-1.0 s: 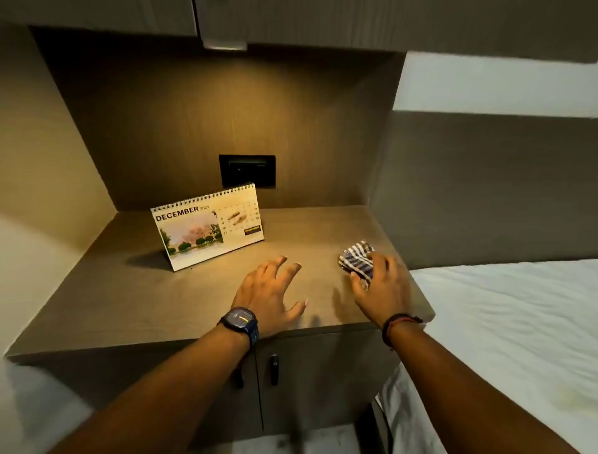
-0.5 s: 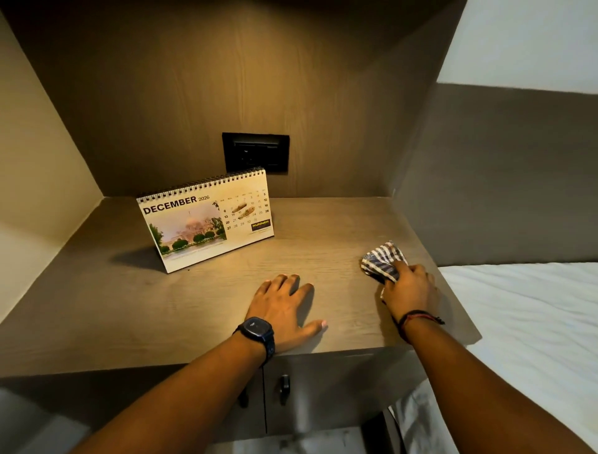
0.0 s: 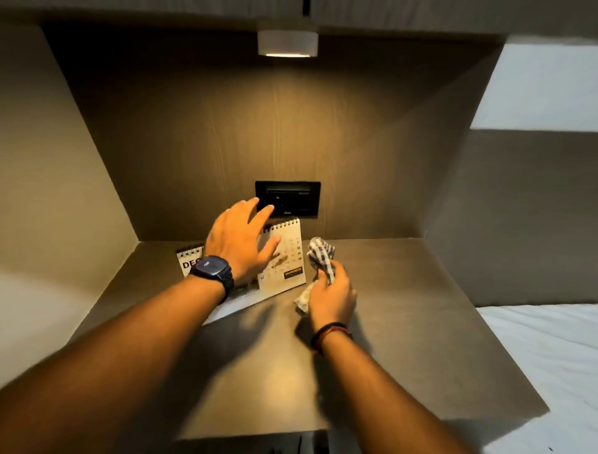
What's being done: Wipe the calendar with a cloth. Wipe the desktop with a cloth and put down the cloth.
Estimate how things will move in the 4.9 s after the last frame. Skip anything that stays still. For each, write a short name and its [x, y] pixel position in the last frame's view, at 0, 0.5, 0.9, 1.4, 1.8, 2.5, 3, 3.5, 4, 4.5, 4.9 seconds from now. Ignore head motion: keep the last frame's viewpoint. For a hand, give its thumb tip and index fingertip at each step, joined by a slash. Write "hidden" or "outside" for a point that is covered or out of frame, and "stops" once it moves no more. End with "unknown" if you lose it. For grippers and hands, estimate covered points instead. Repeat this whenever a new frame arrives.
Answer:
striped checkered cloth: [318, 270] [266, 264] [271, 260] [258, 267] [264, 265] [268, 265] [283, 268] [279, 268] [330, 275] [430, 315] [433, 326]
left hand: [276, 236]/[268, 205] [255, 229]/[260, 217] [256, 231]/[260, 217] [256, 231]/[259, 217] [256, 231]/[259, 217] [258, 240]/[258, 216] [258, 240]/[258, 216] [258, 239]/[259, 216] [287, 246]/[277, 198] [384, 348]/[370, 299] [368, 329]/[342, 281]
right hand: [324, 274]/[324, 261] [265, 285]/[268, 257] [266, 280]/[275, 252] [256, 292]/[253, 261] [264, 288]/[264, 256] [272, 286]/[271, 256] [287, 285]/[291, 259] [280, 282]/[287, 259] [340, 282]/[340, 257] [404, 322]/[410, 298] [390, 308]/[414, 284]

